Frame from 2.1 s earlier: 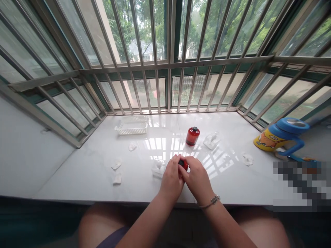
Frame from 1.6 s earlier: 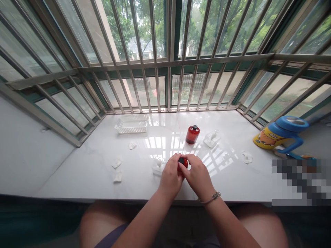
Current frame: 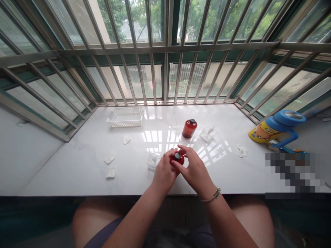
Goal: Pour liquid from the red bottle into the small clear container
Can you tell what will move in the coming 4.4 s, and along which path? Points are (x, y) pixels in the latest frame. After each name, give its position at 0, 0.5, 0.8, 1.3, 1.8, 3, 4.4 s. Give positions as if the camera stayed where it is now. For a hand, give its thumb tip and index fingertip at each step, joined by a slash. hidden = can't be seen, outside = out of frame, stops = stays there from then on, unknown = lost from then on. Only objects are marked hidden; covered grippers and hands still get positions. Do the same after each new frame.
red bottle: (177, 161) (176, 162) (177, 162) (175, 161) (176, 162) (182, 156) (182, 156)
black bottle cap: (177, 156) (181, 152) (204, 155) (222, 164) stops
small clear square container: (153, 162) (153, 162) (153, 162) (154, 162) (154, 162) (162, 177) (165, 178)
white pump top: (152, 158) (152, 158) (152, 158) (153, 158) (154, 158) (164, 172) (165, 173)
left hand: (179, 164)/(175, 151) (181, 167)/(174, 149) (181, 168)/(176, 150) (173, 168)/(168, 152) (158, 166)/(155, 155) (162, 179)/(165, 170) (170, 183)/(162, 171)
right hand: (175, 160)/(177, 146) (182, 156)/(181, 147) (205, 155)/(205, 155) (224, 159)/(225, 160) (173, 171)/(183, 151) (164, 174)/(163, 169) (166, 181)/(168, 168)

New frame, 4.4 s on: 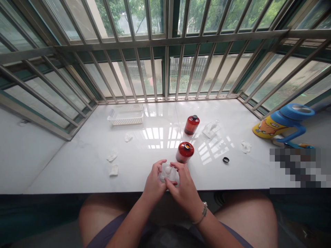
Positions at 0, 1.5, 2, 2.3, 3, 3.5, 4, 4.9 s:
white pump top: (168, 170) (172, 173) (219, 164) (257, 157) (257, 152) stops
left hand: (172, 180)/(164, 168) (172, 181)/(164, 162) (174, 182)/(164, 162) (174, 181)/(164, 163) (174, 181)/(165, 162) (173, 182)/(165, 163) (178, 180)/(166, 158) (171, 181)/(161, 159)
right hand: (169, 178)/(171, 165) (175, 177)/(176, 164) (213, 168)/(224, 159) (250, 154)/(256, 153) (248, 148)/(255, 149) (206, 169)/(204, 164) (184, 182)/(187, 166) (180, 162)/(189, 148)

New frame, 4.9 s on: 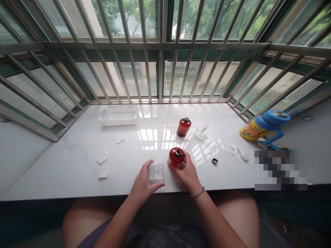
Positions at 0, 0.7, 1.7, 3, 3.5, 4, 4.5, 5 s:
red bottle: (176, 158) (175, 160) (180, 174) stops
small clear square container: (156, 173) (152, 173) (157, 178) (158, 180) stops
left hand: (162, 183)/(152, 162) (157, 180)/(148, 164) (161, 186)/(155, 165) (162, 189)/(157, 167) stops
right hand: (171, 164)/(180, 150) (166, 164)/(179, 152) (188, 179)/(178, 162) (191, 178)/(173, 163) stops

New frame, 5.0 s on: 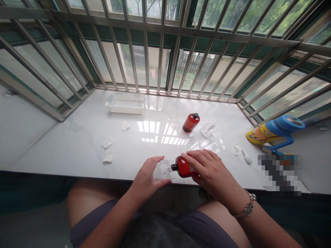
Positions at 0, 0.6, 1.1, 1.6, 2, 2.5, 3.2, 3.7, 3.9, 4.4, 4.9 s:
right hand: (197, 170)/(182, 156) (198, 169)/(182, 154) (199, 168)/(183, 154) (199, 167)/(184, 154) (199, 166)/(184, 154) (199, 166)/(185, 154) (198, 165)/(184, 154) stops

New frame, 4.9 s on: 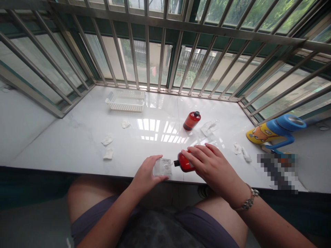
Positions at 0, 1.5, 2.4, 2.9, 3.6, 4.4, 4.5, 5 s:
red bottle: (190, 161) (187, 160) (185, 159) (184, 159) (182, 159) (190, 160) (190, 160) (184, 159)
small clear square container: (163, 167) (163, 168) (163, 168) (163, 168) (162, 168) (159, 167) (158, 166) (155, 162)
right hand: (198, 161)/(182, 153) (192, 161)/(178, 154) (189, 159)/(177, 153) (190, 159)/(176, 154) (189, 159)/(174, 154) (188, 166)/(192, 148) (186, 167)/(194, 149) (176, 166)/(186, 148)

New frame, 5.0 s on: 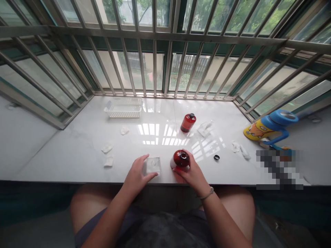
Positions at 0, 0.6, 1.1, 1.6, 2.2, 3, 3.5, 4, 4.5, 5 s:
black bottle cap: (217, 158) (218, 158) (204, 158) (188, 156) stops
left hand: (154, 172)/(149, 156) (172, 178)/(173, 163) (183, 177)/(189, 162) (179, 178)/(190, 165) (178, 176)/(189, 163) (179, 176)/(190, 165) (179, 176)/(190, 164) (179, 176)/(189, 165) (185, 180)/(190, 162) (181, 167)/(179, 147)
right hand: (175, 169)/(183, 150) (215, 157)/(217, 154) (202, 160)/(203, 155) (186, 159)/(186, 150) (184, 161)/(185, 148) (183, 167)/(195, 149) (185, 162)/(193, 150) (185, 158)/(194, 151) (185, 157)/(195, 150) (186, 159)/(196, 150)

